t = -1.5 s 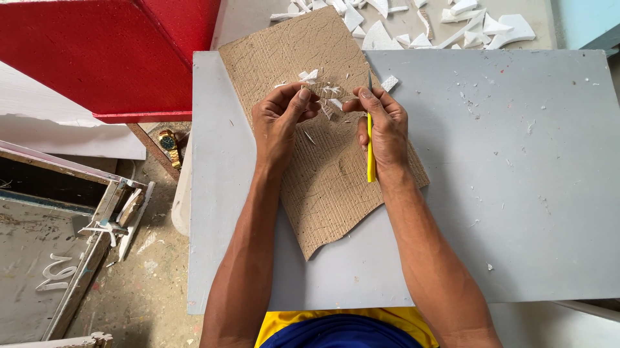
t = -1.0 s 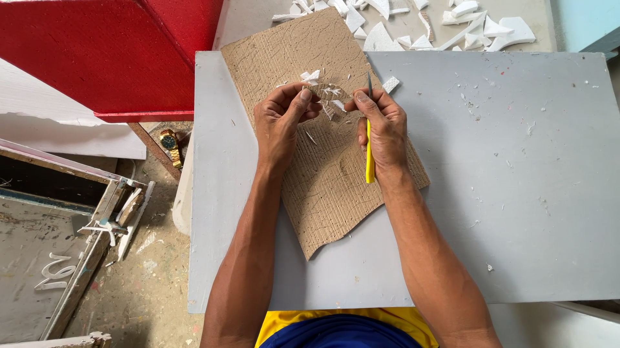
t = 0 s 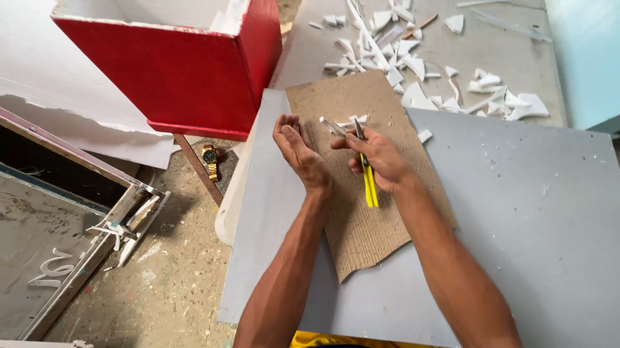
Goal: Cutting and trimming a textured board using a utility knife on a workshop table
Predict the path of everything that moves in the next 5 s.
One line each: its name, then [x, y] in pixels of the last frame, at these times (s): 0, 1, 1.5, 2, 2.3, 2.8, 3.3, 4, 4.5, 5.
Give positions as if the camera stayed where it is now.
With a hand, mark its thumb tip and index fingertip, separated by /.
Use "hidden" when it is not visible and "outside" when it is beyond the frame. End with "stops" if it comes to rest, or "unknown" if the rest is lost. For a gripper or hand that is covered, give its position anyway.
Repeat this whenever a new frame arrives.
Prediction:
yellow utility knife: [366, 166] outside [391, 149] hidden hidden hidden hidden [466, 186] [407, 166] [402, 134]
brown textured board: [368, 174] [368, 174] [368, 174] [366, 175] [367, 177] [375, 163] [414, 139] [420, 122] [412, 152] [411, 137]
left hand: [283, 130]/[282, 117] [290, 128]/[292, 114] [301, 123]/[302, 112] [286, 112]/[298, 107] [309, 122]/[305, 131] [331, 140]/[311, 135] [316, 115]/[307, 109] [329, 113]/[331, 125] [322, 112]/[328, 114] [321, 117]/[325, 123]
right hand: [346, 134]/[348, 133] outside [351, 88]/[351, 88] [400, 155]/[429, 141] [405, 152]/[434, 140] [427, 165]/[450, 157] [454, 167]/[477, 160] [457, 181]/[483, 157] [392, 160]/[396, 144] [403, 143]/[399, 131]

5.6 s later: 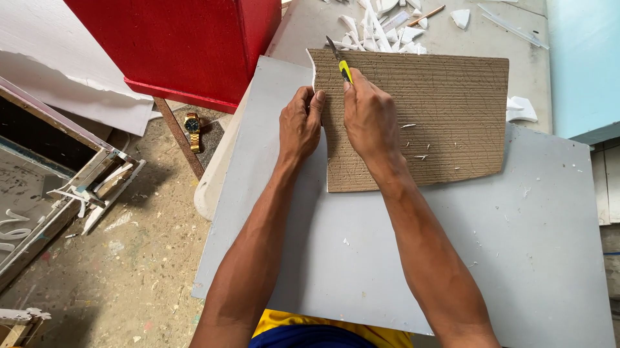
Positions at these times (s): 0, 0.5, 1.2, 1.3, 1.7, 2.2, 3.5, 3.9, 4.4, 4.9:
yellow utility knife: [346, 72] [333, 67] [329, 85] [329, 88] [330, 102] [345, 107] [348, 125] [355, 115] [353, 126] [352, 140]
brown textured board: [412, 119] [408, 117] [401, 114] [402, 115] [400, 118] [406, 124] [411, 118] [413, 107] stops
left hand: [321, 89]/[322, 102] [318, 93]/[314, 105] [316, 93]/[314, 103] [317, 94]/[315, 103] [317, 95]/[313, 106] [328, 98]/[328, 92] [333, 108]/[327, 115] [344, 114]/[338, 121] stops
right hand: [351, 84]/[348, 72] [331, 82]/[341, 64] [330, 99]/[332, 91] [330, 103]/[335, 87] [332, 116]/[335, 99] [346, 120]/[349, 102] [353, 140]/[356, 124] [358, 128]/[359, 112] [356, 140]/[359, 126] [354, 155]/[359, 143]

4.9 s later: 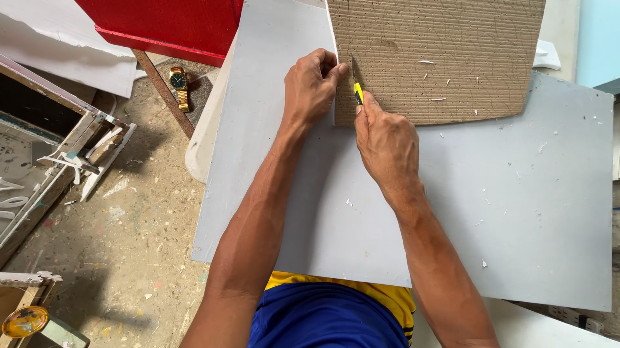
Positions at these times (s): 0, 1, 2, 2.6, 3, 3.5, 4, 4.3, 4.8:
yellow utility knife: [357, 93] [360, 137] [441, 31] [435, 49] [426, 59] [447, 64] [467, 80] [478, 60] [456, 61]
brown textured board: [433, 53] [436, 53] [457, 35] [457, 49] [474, 62] [465, 79] [431, 131] stops
long narrow textured strip: hidden hidden [341, 36] [333, 58] [320, 39] [341, 48] [385, 69] [390, 28] [368, 40]
left hand: [347, 66]/[338, 73] [347, 65]/[337, 73] [348, 64]/[341, 51] [349, 57]/[345, 57] [329, 47]/[327, 22] [341, 55]/[341, 29] [366, 76]/[373, 64] outside [325, 14]/[327, 19]
right hand: [360, 110]/[365, 97] [366, 154]/[366, 142] [442, 39]/[426, 44] [435, 59]/[422, 61] [427, 67]/[417, 71] [430, 71]/[430, 69] [453, 73]/[440, 84] [456, 55]/[448, 68] [429, 65]/[428, 74]

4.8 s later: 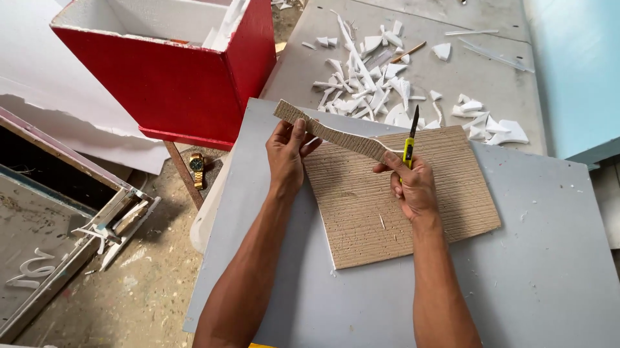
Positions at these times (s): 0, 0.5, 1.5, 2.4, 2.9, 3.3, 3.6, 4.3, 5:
yellow utility knife: [409, 149] [398, 152] [360, 142] [355, 142] [359, 145] [399, 156] [385, 143] [351, 138] [339, 139]
long narrow textured strip: [336, 136] [339, 180] [318, 190] [316, 190] [317, 188] [311, 189] [311, 183] [340, 183] [337, 183]
left hand: [301, 120]/[304, 122] [337, 132]/[339, 122] [337, 145]/[344, 145] [339, 144]/[346, 146] [336, 142]/[345, 147] [318, 136]/[328, 138] [319, 131]/[328, 129] [328, 134]/[328, 131] [327, 133]/[326, 131]
right hand: [387, 153]/[389, 159] [397, 151]/[379, 159] [365, 152]/[360, 138] [363, 151]/[358, 141] [372, 157]/[367, 147] [408, 170]/[404, 165] [384, 160]/[385, 144] [358, 149]/[355, 135] [345, 149]/[344, 136]

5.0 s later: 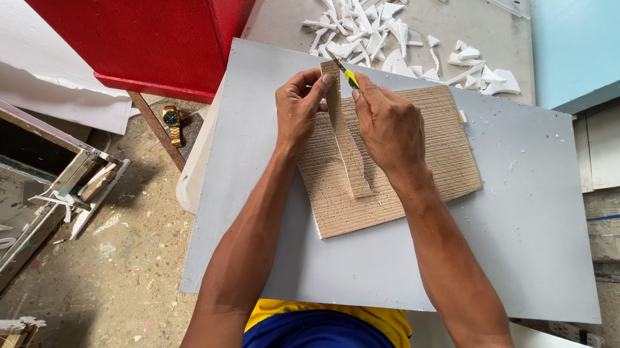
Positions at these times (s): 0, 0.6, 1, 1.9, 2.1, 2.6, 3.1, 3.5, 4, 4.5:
yellow utility knife: [351, 78] [344, 80] [342, 79] [346, 91] [347, 91] [349, 97] [351, 102] [349, 101] [345, 105] [347, 113]
right hand: [358, 90]/[356, 75] [352, 92]/[351, 79] [348, 91]/[348, 78] [352, 105]/[353, 88] [353, 107]/[354, 88] [354, 112]/[355, 93] [357, 115]/[358, 99] [354, 113]/[355, 97] [351, 118]/[354, 103] [352, 124]/[353, 111]

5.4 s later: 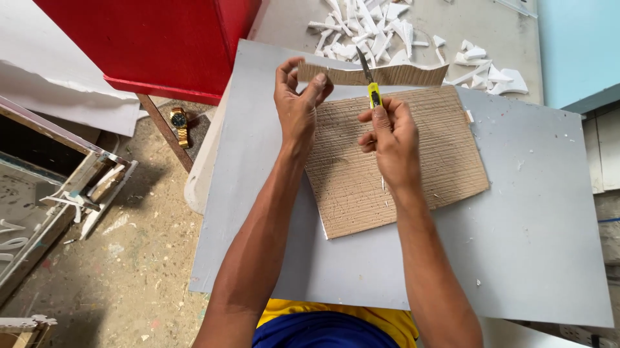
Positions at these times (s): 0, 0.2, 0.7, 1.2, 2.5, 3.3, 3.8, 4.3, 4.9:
yellow utility knife: [374, 95] [376, 74] [378, 92] [368, 104] [360, 104] [365, 101] [362, 109] [360, 112] [353, 111]
long narrow textured strip: [373, 74] [394, 66] [365, 60] [363, 59] [362, 58] [350, 60] [350, 60] [350, 60] [350, 55]
left hand: [322, 75]/[304, 62] [344, 89]/[322, 73] [356, 89]/[355, 89] [352, 84]/[353, 91] [347, 84]/[348, 89] [349, 89]/[347, 87] [347, 91]/[346, 88] stops
right hand: [376, 109]/[373, 106] [378, 87]/[375, 85] [383, 103]/[384, 96] [369, 120]/[378, 100] [362, 117]/[370, 103] [369, 114]/[374, 97] [366, 121]/[370, 109] [363, 124]/[368, 112] [354, 121]/[357, 124]

